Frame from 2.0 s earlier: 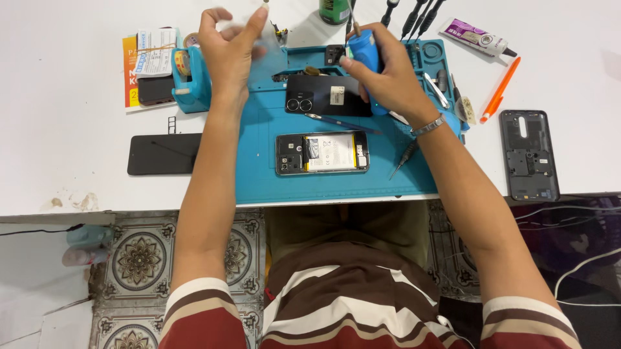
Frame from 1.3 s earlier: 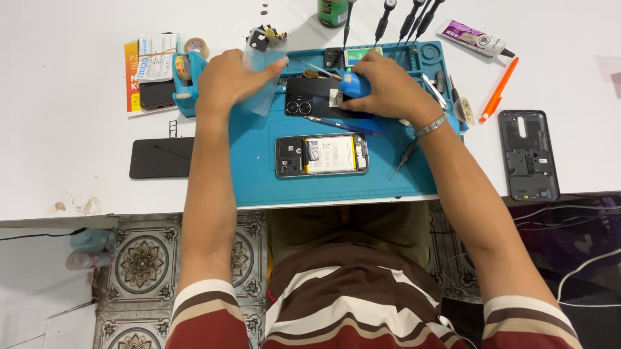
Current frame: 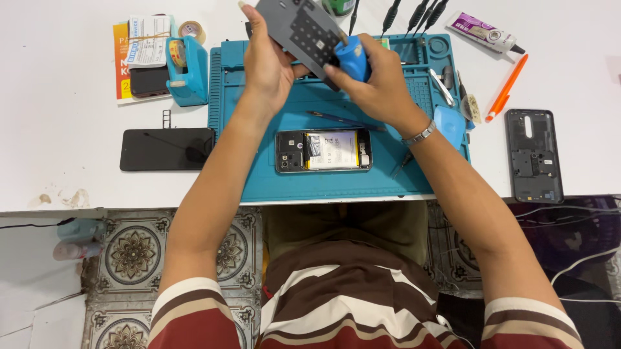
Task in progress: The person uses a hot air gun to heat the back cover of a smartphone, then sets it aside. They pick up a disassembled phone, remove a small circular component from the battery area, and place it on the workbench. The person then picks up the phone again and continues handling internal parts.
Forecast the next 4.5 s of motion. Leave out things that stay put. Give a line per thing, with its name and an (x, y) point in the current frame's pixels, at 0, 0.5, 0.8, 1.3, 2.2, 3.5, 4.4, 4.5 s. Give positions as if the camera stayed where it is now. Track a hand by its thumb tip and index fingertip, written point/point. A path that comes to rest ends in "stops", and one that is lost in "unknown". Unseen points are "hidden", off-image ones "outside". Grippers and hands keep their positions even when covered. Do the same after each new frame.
dark grey phone back cover: (303, 34) (301, 18) (241, 7) outside outside outside outside outside
blue electric tool with thin metal rod: (355, 60) (351, 63) (350, 67) (340, 74) (337, 78) stops
left hand: (248, 6)/(299, 5) (295, 20)/(320, 24) (285, 12)/(294, 10) outside/(265, 17) outside/(261, 21) outside/(252, 21) outside/(247, 19) outside/(255, 22)
right hand: (326, 72)/(340, 51) (332, 76)/(335, 54) (331, 78)/(334, 56) (326, 90)/(328, 64) (325, 95)/(330, 67) stops

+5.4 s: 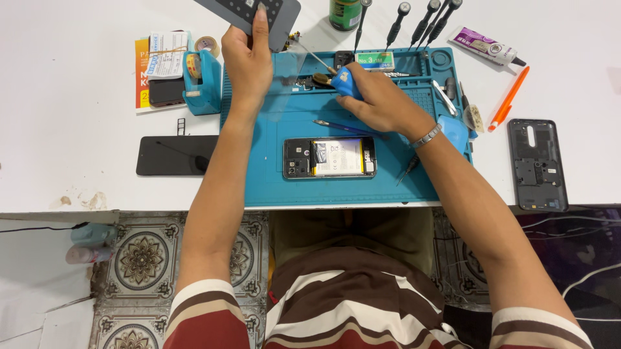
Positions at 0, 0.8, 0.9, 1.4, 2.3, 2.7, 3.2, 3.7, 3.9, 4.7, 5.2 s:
dark grey phone back cover: (246, 8) (250, 6) (249, 6) (254, 8) (262, 9) (266, 13) (269, 14) (265, 5) (264, 5) (268, 8) (269, 8)
blue electric tool with thin metal rod: (348, 84) (352, 84) (351, 84) (355, 83) (357, 79) (361, 75) (348, 89) (344, 89) (344, 89) (346, 85) (348, 83)
left hand: (263, 3)/(269, 38) (259, 1)/(268, 32) (259, 2)/(270, 31) (263, 3)/(271, 31) (272, 5)/(277, 32) (282, 12)/(288, 31) (267, 5)/(259, 5) outside/(255, 3) outside/(255, 4) outside/(260, 9) outside/(260, 11)
right hand: (337, 102)/(343, 80) (340, 100)/(345, 77) (340, 99)/(346, 76) (343, 99)/(348, 78) (346, 94)/(357, 78) (348, 88)/(359, 77) (341, 105)/(342, 85) (338, 106)/(336, 83) (338, 107)/(336, 83) (337, 102)/(338, 83) (338, 101)/(340, 82)

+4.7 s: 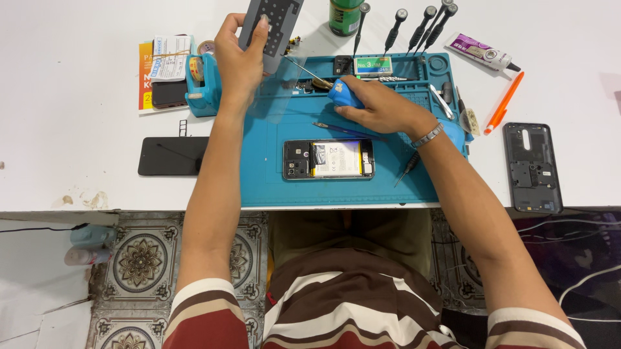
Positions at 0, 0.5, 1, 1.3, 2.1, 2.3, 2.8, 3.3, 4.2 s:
dark grey phone back cover: (271, 19) (271, 20) (274, 22) (275, 23) (273, 31) (270, 32) (275, 35) (279, 35) (280, 32)
blue electric tool with thin metal rod: (346, 95) (348, 94) (351, 91) (351, 91) (354, 85) (351, 88) (351, 86) (353, 84) (354, 79)
left hand: (267, 11)/(262, 20) (268, 12)/(262, 22) (270, 14)/(265, 23) (270, 15)/(267, 23) (280, 31)/(263, 18) (288, 33)/(268, 19) (287, 32)/(288, 27) stops
right hand: (338, 112)/(338, 93) (339, 111)/(341, 91) (341, 108)/(344, 90) (342, 107)/(346, 89) (343, 103)/(345, 79) (341, 105)/(342, 85) (339, 101)/(342, 84) (343, 98)/(347, 87) (344, 94)/(349, 83)

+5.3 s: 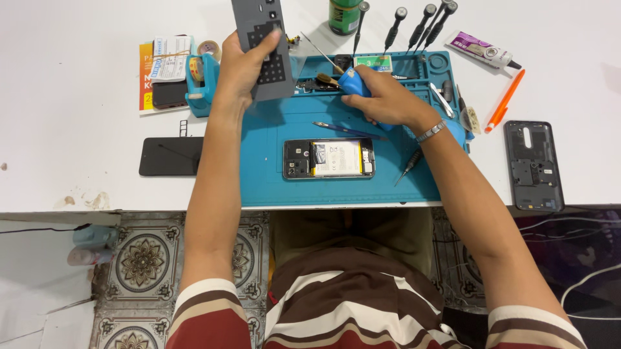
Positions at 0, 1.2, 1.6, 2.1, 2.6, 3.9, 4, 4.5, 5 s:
dark grey phone back cover: (263, 47) (272, 61) (273, 61) (270, 64) (265, 61) (264, 66) (264, 67) (266, 70) (268, 73)
left hand: (280, 28)/(277, 28) (290, 43)/(287, 37) (288, 43)/(288, 33) (288, 51)/(290, 44) (281, 48)/(282, 42) (280, 53)/(281, 44) (280, 54)/(281, 45) (282, 58)/(283, 50) (285, 63)/(286, 56)

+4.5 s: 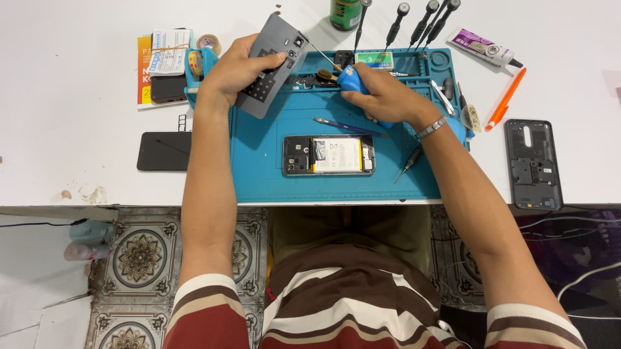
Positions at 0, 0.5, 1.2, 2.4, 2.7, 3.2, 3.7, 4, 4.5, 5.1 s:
dark grey phone back cover: (270, 66) (272, 69) (273, 71) (313, 33) (300, 26) (249, 5) (247, 12) (248, 8) (241, 4) (241, 6)
blue electric tool with thin metal rod: (353, 82) (353, 84) (352, 82) (372, 61) (355, 67) (350, 75) (351, 70) stops
left hand: (286, 55)/(287, 46) (290, 60)/(290, 52) (292, 63)/(292, 52) (250, 25)/(298, 32) (336, 53)/(344, 55) (291, 16)/(296, 20) (290, 21)/(292, 20) (288, 16)/(296, 23) (279, 11)/(288, 18) (282, 12)/(291, 23)
right hand: (343, 95)/(348, 84) (342, 97)/(348, 86) (343, 96)/(347, 84) (354, 55)/(350, 39) (337, 71)/(334, 38) (340, 92)/(335, 53) (338, 85)/(337, 50) stops

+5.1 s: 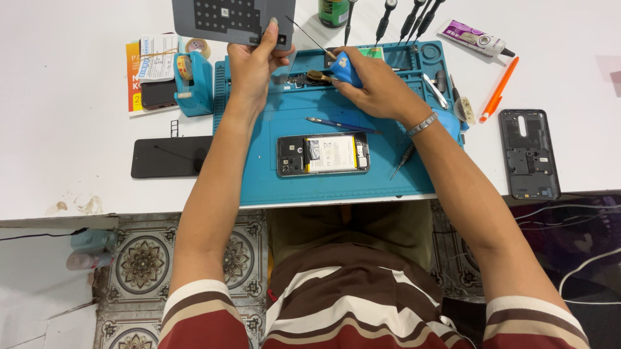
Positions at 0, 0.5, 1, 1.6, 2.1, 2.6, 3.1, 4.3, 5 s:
dark grey phone back cover: (234, 15) (229, 17) (231, 14) (230, 12) (232, 12) (233, 12) (247, 19) (275, 12) (272, 16)
left hand: (274, 20)/(283, 29) (271, 21)/(281, 33) (272, 23)/(278, 35) (271, 25)/(274, 35) (271, 26)/(274, 36) (261, 22)/(263, 33) (263, 26)/(254, 7) (268, 24)/(268, 11) (264, 29)/(263, 16)

